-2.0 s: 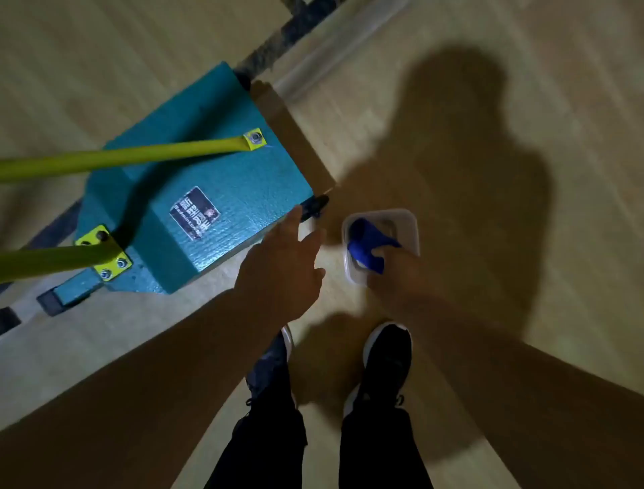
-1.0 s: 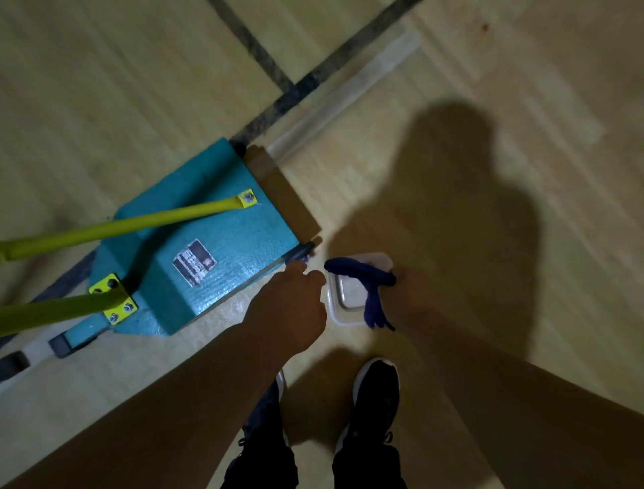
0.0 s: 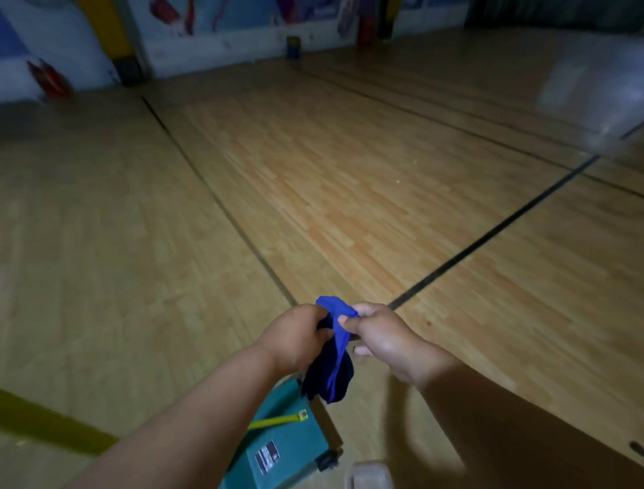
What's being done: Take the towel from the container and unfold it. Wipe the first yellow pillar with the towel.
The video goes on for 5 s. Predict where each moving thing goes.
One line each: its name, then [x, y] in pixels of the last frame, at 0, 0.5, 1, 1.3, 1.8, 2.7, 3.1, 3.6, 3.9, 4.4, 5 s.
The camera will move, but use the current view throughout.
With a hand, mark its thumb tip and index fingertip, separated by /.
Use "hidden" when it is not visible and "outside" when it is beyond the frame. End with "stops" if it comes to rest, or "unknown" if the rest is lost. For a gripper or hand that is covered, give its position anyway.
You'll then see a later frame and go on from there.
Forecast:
blue towel: [331, 349] [229, 325] outside outside outside hidden hidden hidden hidden hidden hidden
left hand: [326, 330]/[322, 337] [157, 262]/[170, 259] outside unknown
right hand: [341, 319]/[333, 324] [251, 240]/[239, 274] outside unknown

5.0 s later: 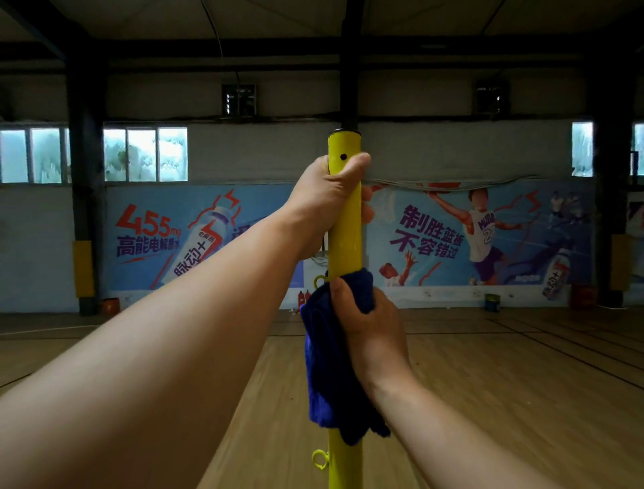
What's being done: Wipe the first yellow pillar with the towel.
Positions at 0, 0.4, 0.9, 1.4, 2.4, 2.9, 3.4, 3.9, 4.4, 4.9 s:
blue towel: [336, 358] [335, 388] [334, 320] [333, 370] [334, 425] [332, 382] [332, 425] [334, 409] [333, 437] [335, 473]
left hand: [362, 158]/[359, 173] [374, 190]/[363, 193] [373, 191]/[366, 203] [374, 204]/[365, 214] [375, 272]/[365, 271] [372, 272]/[364, 272] [373, 271]/[365, 270] [374, 273]/[367, 273] [372, 270]/[368, 271] [375, 278]/[373, 284]
right hand: [337, 285]/[331, 303] [338, 306]/[331, 328] [344, 240]/[331, 268] [344, 287]/[333, 309] [335, 346]/[330, 364] [343, 300]/[337, 332] [346, 343]/[333, 364] [346, 320]/[340, 354] [344, 354]/[332, 376] [344, 387]/[329, 399]

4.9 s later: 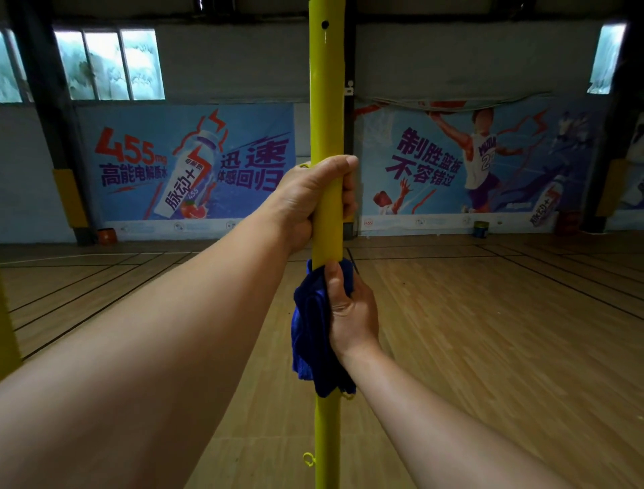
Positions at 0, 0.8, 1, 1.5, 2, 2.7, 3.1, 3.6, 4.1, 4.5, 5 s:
blue towel: [318, 329] [316, 316] [317, 333] [317, 351] [315, 313] [317, 358] [316, 316] [323, 365] [330, 384] [323, 362] [334, 393]
left hand: [358, 168]/[355, 173] [354, 198]/[349, 197] [351, 200]/[347, 201] [354, 199]/[347, 203] [353, 200]/[344, 198] [350, 216]/[340, 213] [351, 222]/[343, 220] [353, 248]/[357, 261] [352, 248]/[348, 266] [352, 250]/[348, 264] [344, 247]/[338, 257]
right hand: [326, 263]/[314, 278] [332, 247]/[318, 279] [327, 268]/[318, 295] [337, 280]/[316, 301] [348, 241]/[326, 272] [352, 284]/[323, 315] [353, 240]/[323, 280] [354, 298]/[321, 325] [360, 316]/[335, 343] [356, 298]/[333, 326] [357, 325]/[338, 351]

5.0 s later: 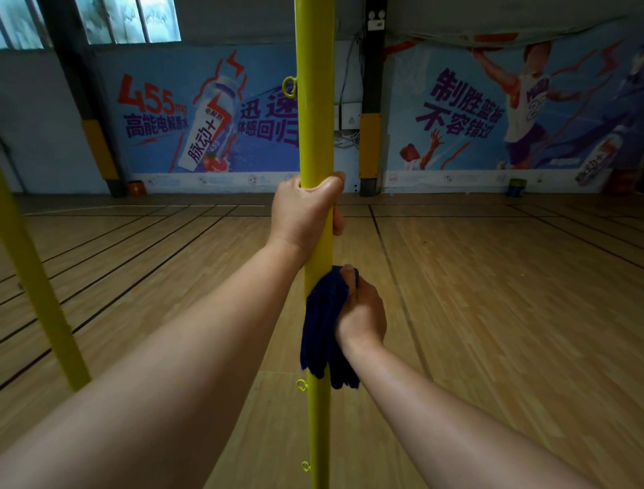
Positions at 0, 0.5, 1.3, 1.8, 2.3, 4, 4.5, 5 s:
blue towel: [325, 327] [317, 301] [326, 340] [321, 336] [324, 344] hidden [323, 404] [319, 379]
left hand: [339, 179]/[332, 190] [340, 181]/[329, 192] [342, 241]/[331, 236] [340, 244]/[334, 242] [340, 241]/[334, 241] [348, 297]/[342, 301] [342, 307]/[341, 304] [343, 309]/[340, 306]
right hand: [353, 264]/[332, 289] [349, 239]/[328, 271] [364, 292]/[339, 314] [361, 285]/[340, 312] [356, 296]/[341, 314] unknown

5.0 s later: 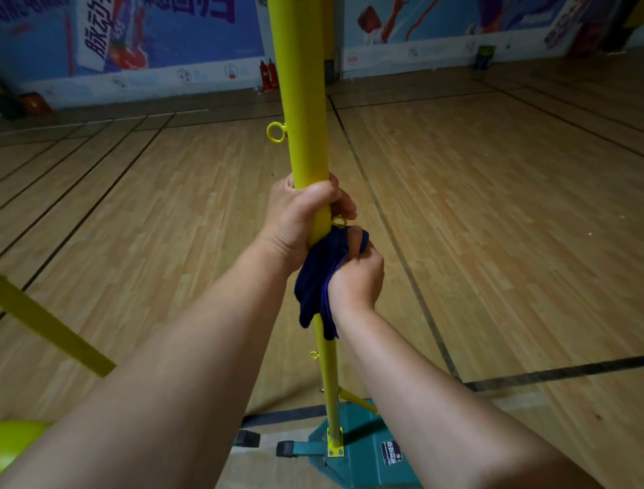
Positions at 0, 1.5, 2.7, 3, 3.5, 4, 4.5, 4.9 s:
blue towel: [320, 280] [324, 304] [323, 312] [324, 334] [323, 323] [324, 326] [328, 351] [328, 329]
left hand: [345, 198]/[337, 196] [343, 201]/[337, 199] [349, 273]/[340, 262] [344, 262]/[340, 252] [345, 263]/[341, 253] [343, 262]/[339, 250] [344, 269]/[338, 258] [347, 282]/[338, 271]
right hand: [355, 231]/[333, 244] [355, 253]/[335, 274] [357, 268]/[340, 287] [355, 295]/[339, 310] [358, 288]/[341, 303] [357, 292]/[340, 304] [355, 314]/[342, 327] [354, 288]/[339, 303]

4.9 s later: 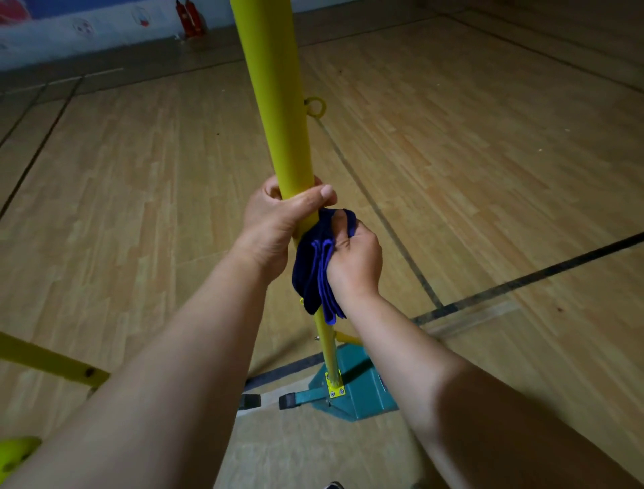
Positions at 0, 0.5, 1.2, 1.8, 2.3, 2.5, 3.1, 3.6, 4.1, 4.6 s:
blue towel: [317, 262] [320, 290] [321, 273] [318, 272] [318, 283] [317, 262] [321, 309] [315, 272] [316, 281] [324, 297]
left hand: [333, 193]/[319, 187] [339, 200]/[322, 217] [341, 215]/[327, 205] [319, 215]/[331, 213] [306, 198]/[322, 199] [308, 203]/[332, 205] [305, 203]/[327, 211] [303, 201]/[322, 203] [323, 243]/[326, 234] [325, 246]/[324, 239]
right hand: [339, 209]/[324, 231] [336, 243]/[326, 261] [332, 216]/[329, 245] [337, 219]/[329, 250] [337, 234]/[330, 258] [338, 212]/[334, 237] [336, 267]/[331, 286] [329, 224]/[327, 239] [335, 244]/[324, 248] [343, 265]/[334, 275]

